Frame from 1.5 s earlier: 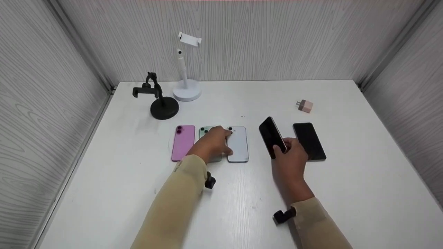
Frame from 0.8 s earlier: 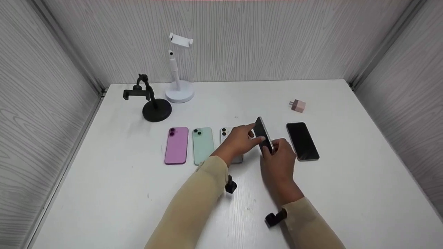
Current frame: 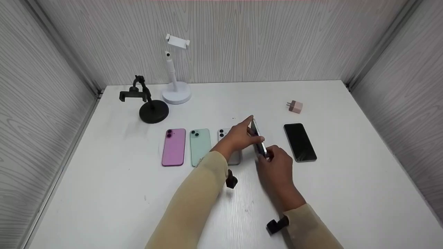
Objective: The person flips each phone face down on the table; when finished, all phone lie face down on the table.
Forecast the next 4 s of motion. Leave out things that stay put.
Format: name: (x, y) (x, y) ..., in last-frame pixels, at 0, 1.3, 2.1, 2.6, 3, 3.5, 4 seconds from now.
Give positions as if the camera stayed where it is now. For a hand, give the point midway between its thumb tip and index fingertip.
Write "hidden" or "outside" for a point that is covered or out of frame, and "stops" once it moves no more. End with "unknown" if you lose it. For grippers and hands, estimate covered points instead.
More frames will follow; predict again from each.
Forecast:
left hand: (255, 123) (252, 136) (250, 145) (250, 150) stops
right hand: (259, 150) (262, 157) (264, 153) (263, 152) (264, 153) (263, 154) (269, 146)

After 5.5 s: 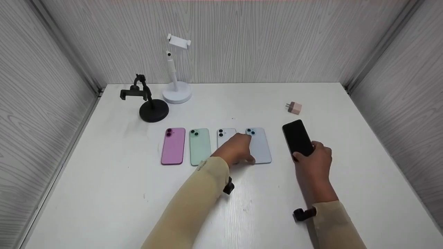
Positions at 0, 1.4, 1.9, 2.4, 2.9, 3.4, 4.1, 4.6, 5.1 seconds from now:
white triple-camera phone: (298, 140) (293, 139) (293, 138) (291, 138) (289, 138) (289, 139) (285, 140) stops
left hand: (249, 151) (284, 129) (289, 128) (287, 128) (286, 128) (285, 129) (282, 131) (279, 133) (277, 136)
right hand: (301, 144) (294, 143) (290, 143) (289, 146) (288, 149) (288, 152) stops

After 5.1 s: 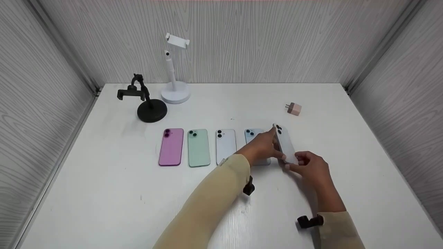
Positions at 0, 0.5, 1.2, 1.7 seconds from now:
left hand: (277, 138) (276, 143) (278, 153) (279, 149)

